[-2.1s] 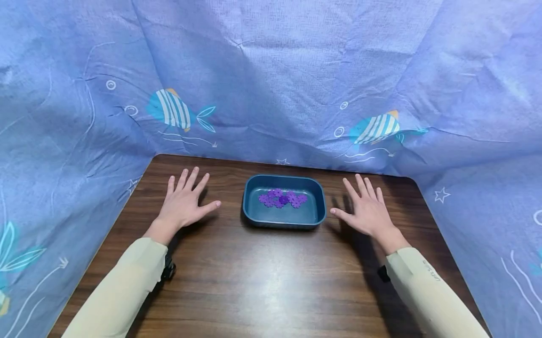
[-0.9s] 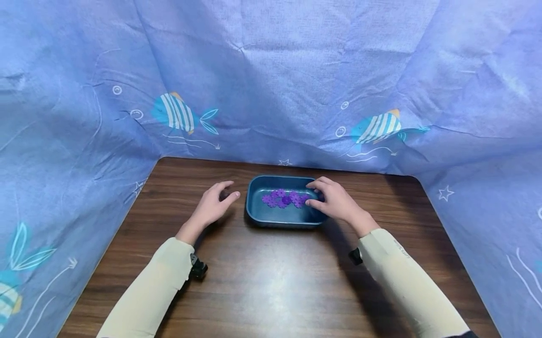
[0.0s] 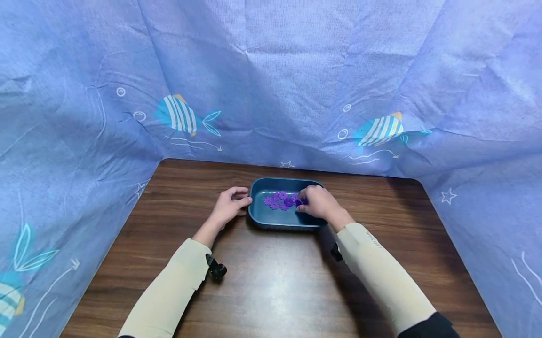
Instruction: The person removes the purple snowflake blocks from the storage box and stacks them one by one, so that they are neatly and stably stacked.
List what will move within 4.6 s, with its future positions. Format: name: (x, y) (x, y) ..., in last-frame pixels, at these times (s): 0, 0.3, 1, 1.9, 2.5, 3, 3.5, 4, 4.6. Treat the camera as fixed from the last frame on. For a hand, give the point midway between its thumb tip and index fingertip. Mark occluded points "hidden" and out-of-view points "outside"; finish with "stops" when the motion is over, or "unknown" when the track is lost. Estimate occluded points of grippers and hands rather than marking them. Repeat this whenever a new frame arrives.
purple snowflake block: (299, 203) (300, 203) (300, 204) (311, 195) (334, 198) (344, 206) stops
right hand: (298, 205) (297, 207) (298, 207) (309, 196) (334, 199) (345, 207) stops

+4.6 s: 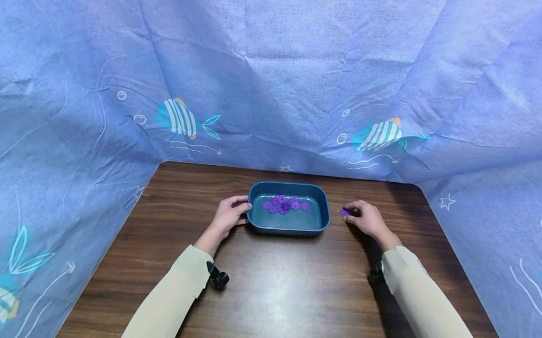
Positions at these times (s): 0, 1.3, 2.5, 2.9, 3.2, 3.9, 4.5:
purple snowflake block: (296, 206) (296, 206) (295, 204) (295, 204) (295, 204) (297, 200) (305, 196)
right hand: (347, 213) (308, 196) (293, 207) (292, 208) (292, 207) (295, 202) (302, 198)

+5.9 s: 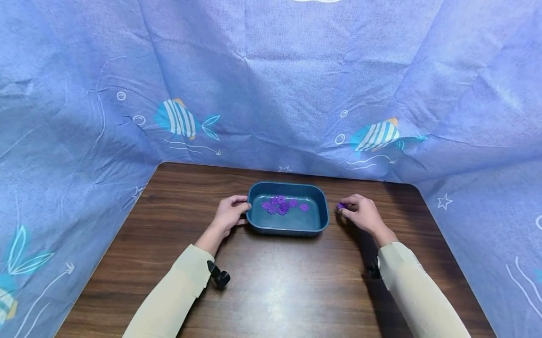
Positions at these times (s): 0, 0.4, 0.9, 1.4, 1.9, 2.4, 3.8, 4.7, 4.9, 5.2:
right hand: (343, 206) (346, 210) (345, 212) (345, 212) (345, 212) (345, 212) (305, 198) (302, 209) stops

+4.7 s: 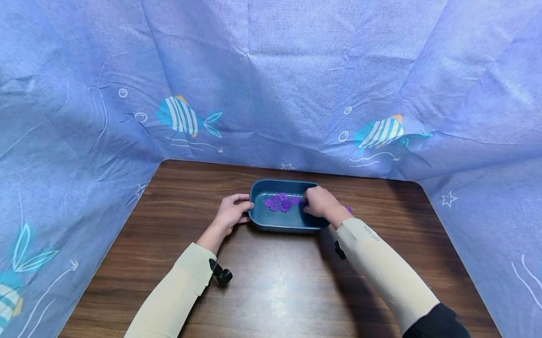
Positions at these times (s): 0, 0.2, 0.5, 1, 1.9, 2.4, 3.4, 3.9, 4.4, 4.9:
purple snowflake block: (303, 204) (303, 203) (301, 202) (300, 202) (302, 200) (316, 196) (344, 204) (346, 209) stops
right hand: (305, 207) (304, 208) (303, 210) (300, 208) (302, 200) (316, 196) (346, 204) (349, 210) stops

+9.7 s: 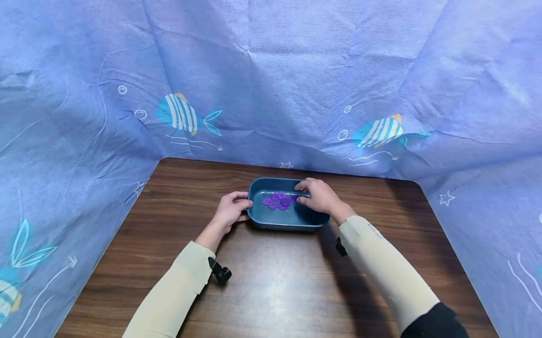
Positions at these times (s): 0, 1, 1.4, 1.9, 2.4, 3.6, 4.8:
purple snowflake block: (293, 198) (294, 199) (295, 199) (294, 199) (296, 198) (305, 193) (339, 198)
right hand: (296, 195) (292, 201) (293, 201) (292, 201) (293, 200) (305, 194) (341, 199)

